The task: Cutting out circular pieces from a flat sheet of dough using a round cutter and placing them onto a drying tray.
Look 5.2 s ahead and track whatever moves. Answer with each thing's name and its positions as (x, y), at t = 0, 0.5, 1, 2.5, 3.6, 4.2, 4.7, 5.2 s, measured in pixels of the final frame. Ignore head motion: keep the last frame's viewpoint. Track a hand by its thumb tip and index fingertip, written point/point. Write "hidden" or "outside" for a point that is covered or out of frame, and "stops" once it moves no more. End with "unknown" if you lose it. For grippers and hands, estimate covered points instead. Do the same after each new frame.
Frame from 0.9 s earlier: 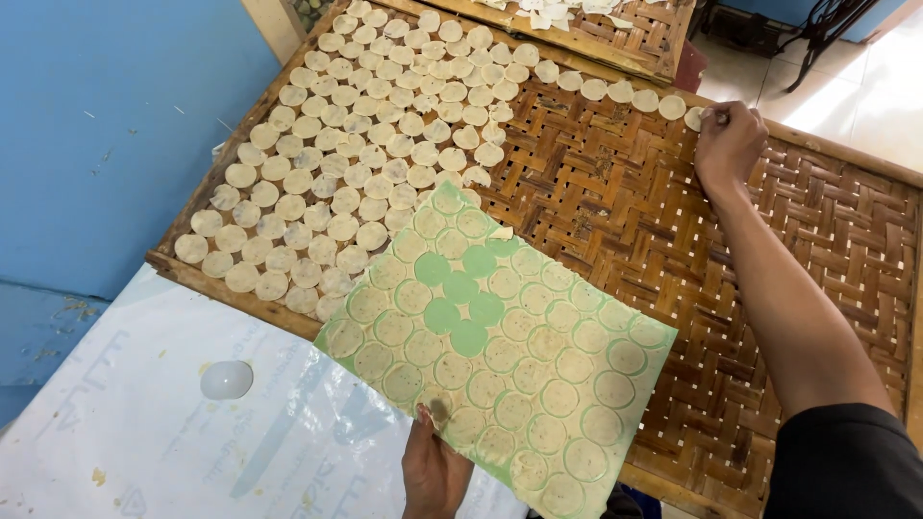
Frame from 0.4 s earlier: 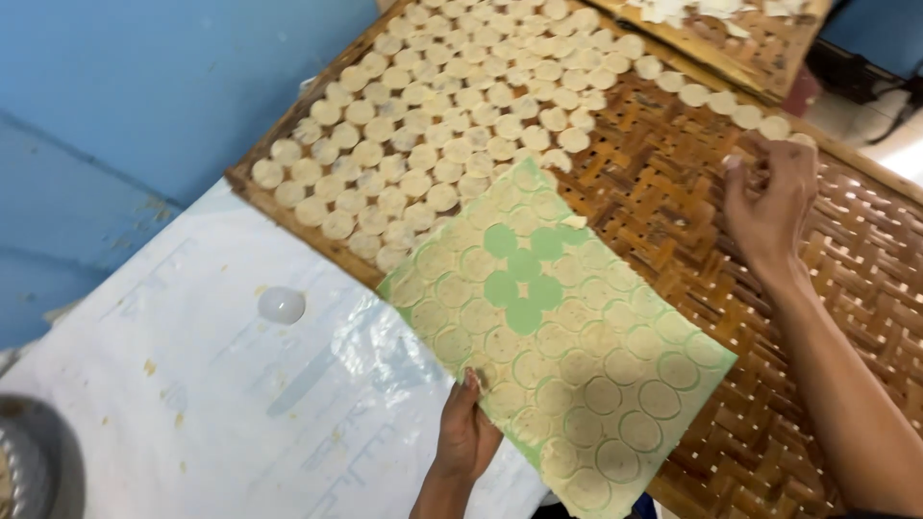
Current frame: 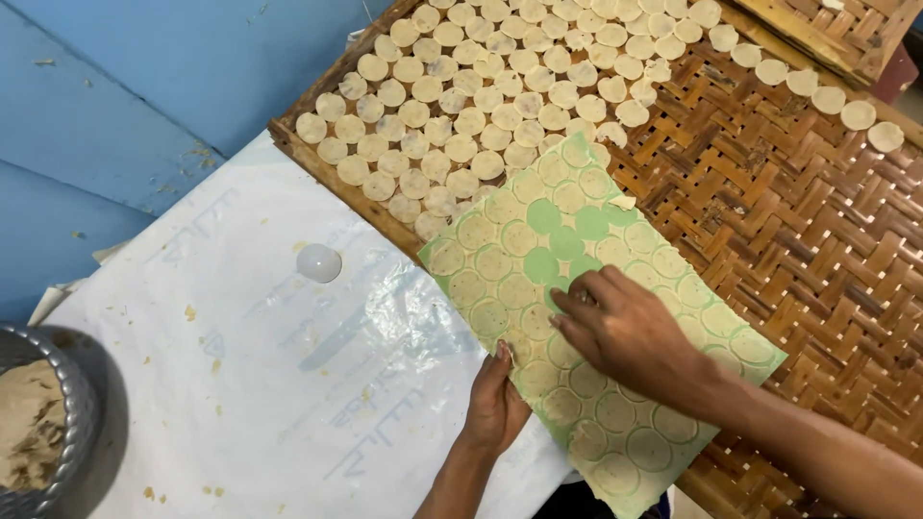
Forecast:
round dough disc: (538, 321) (536, 327) (655, 221) (918, 147) stops
left hand: (504, 342)/(533, 312) (506, 341)/(538, 316) (501, 337)/(524, 303) (474, 331)/(514, 295) (499, 339)/(529, 317) (502, 336)/(536, 313) stops
right hand: (551, 325)/(552, 297) (550, 328)/(553, 318) (680, 229)/(680, 211) (665, 238)/(653, 226) (597, 262)/(600, 253) (598, 269)/(600, 264) (535, 298)/(536, 281) (535, 294)/(538, 287)

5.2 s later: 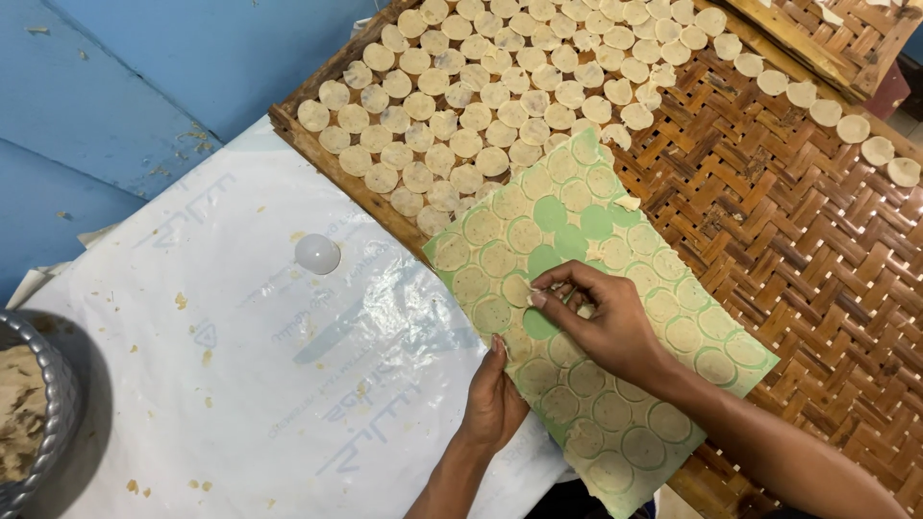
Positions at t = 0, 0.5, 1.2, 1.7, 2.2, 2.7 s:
round dough disc: (518, 291) (648, 167) (703, 41) (684, 60) (695, 55) (699, 50)
right hand: (532, 299)/(535, 291) (661, 171)/(662, 160) (702, 38)/(703, 35) (696, 60)/(696, 51) (711, 47)/(711, 48) (709, 54)/(719, 22)

